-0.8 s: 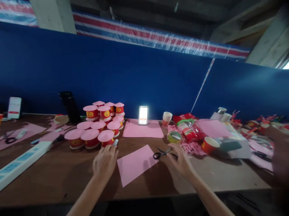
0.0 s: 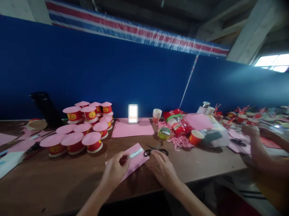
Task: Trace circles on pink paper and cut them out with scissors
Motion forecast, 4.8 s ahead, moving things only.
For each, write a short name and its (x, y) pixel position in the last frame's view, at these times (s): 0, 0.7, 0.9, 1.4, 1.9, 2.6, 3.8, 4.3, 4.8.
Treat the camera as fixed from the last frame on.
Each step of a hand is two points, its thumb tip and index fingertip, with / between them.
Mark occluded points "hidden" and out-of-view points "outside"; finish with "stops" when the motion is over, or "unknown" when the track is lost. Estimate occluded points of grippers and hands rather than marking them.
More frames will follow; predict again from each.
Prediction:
black-handled scissors: (156, 150) (156, 150) (156, 150) (155, 150) (161, 148) (163, 145) (167, 201) (162, 175) (153, 152)
pink paper sheet with traced circles: (131, 160) (131, 160) (131, 160) (131, 160) (131, 160) (126, 162) (127, 162) (126, 165) (124, 173)
light blue and white marker: (135, 154) (167, 133) stops
left hand: (128, 158)/(129, 156) (130, 170)/(130, 163) (119, 174)/(119, 167) (117, 183)/(119, 175) (118, 184)/(119, 175) (119, 184)/(119, 175) (116, 174)/(111, 159) (114, 177)/(112, 161) (106, 172)/(103, 160)
right hand: (154, 166)/(151, 153) (171, 136)/(169, 131) (167, 133)/(167, 131) (164, 153)/(161, 150) (167, 152)/(165, 151) (168, 158)/(167, 154) outside/(164, 207) (161, 188)/(158, 170) (149, 154)/(150, 147)

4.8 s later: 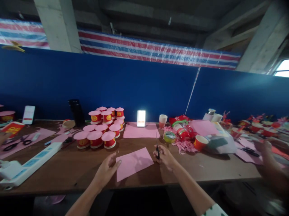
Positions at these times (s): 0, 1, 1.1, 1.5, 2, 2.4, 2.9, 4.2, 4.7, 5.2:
black-handled scissors: (158, 151) (155, 152) (155, 152) (158, 151) (161, 139) (161, 135) (161, 135) (158, 136) (147, 145) (148, 145)
pink paper sheet with traced circles: (134, 163) (134, 162) (135, 163) (134, 158) (142, 141) (145, 136) (144, 136) (141, 133) (134, 126) (141, 131)
left hand: (120, 161)/(118, 153) (124, 162)/(126, 157) (124, 164)/(125, 157) (123, 160)/(125, 156) (131, 143)/(131, 143) (136, 135)/(136, 136) (138, 137)/(138, 136) (134, 135)/(133, 134) (130, 131)/(128, 129) (136, 134)/(136, 133)
right hand: (154, 151)/(155, 146) (152, 152)/(153, 149) (152, 152)/(153, 149) (155, 153)/(156, 146) (158, 139)/(159, 136) (158, 136)/(160, 132) (156, 136)/(158, 132) (154, 137)/(156, 134) (146, 148)/(145, 143) (146, 146)/(144, 143)

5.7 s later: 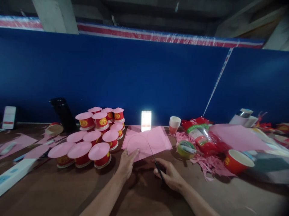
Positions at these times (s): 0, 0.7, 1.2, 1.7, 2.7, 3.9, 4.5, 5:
left hand: (139, 150)/(139, 145) (139, 149)/(138, 143) (139, 149)/(137, 143) (139, 149)/(138, 146) (141, 151)/(141, 148) stops
right hand: (155, 170)/(151, 162) (154, 169)/(153, 167) (155, 168)/(152, 167) (155, 168)/(153, 168) (155, 167)/(152, 165) (155, 167)/(153, 164) (156, 167)/(153, 164) (154, 167)/(154, 166)

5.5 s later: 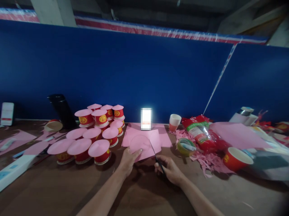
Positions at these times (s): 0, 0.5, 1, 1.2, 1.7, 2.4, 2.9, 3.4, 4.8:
black-handled scissors: (157, 160) (159, 158) (160, 157) (160, 157) (159, 157) (170, 150) (170, 151) (168, 150) (171, 150)
pink paper sheet with traced circles: (144, 145) (145, 148) (147, 151) (147, 152) (147, 152) (142, 148) (141, 144) (142, 144) (142, 148)
cut-off pink paper piece: hidden (159, 143) (163, 144) (165, 145) (166, 146) (161, 158) stops
left hand: (142, 149)/(142, 145) (145, 152)/(146, 149) (148, 154)/(149, 151) (149, 155)/(149, 151) (149, 155)/(149, 151) (142, 150)/(141, 145) (142, 151)/(140, 143) (141, 151)/(141, 145) (143, 154)/(140, 148)
right hand: (155, 163)/(153, 162) (157, 162)/(154, 161) (158, 161)/(155, 161) (158, 161)/(155, 161) (158, 161)/(157, 161) (168, 150)/(166, 147) (167, 151)/(168, 145) (165, 152)/(165, 146) (169, 152)/(170, 148)

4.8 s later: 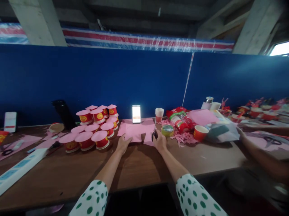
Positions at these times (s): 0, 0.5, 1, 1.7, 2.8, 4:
right hand: (153, 134)/(154, 131) (153, 134)/(154, 131) (152, 134)/(153, 132) (151, 135)/(151, 132) (150, 135)/(151, 133) (144, 132)/(147, 129)

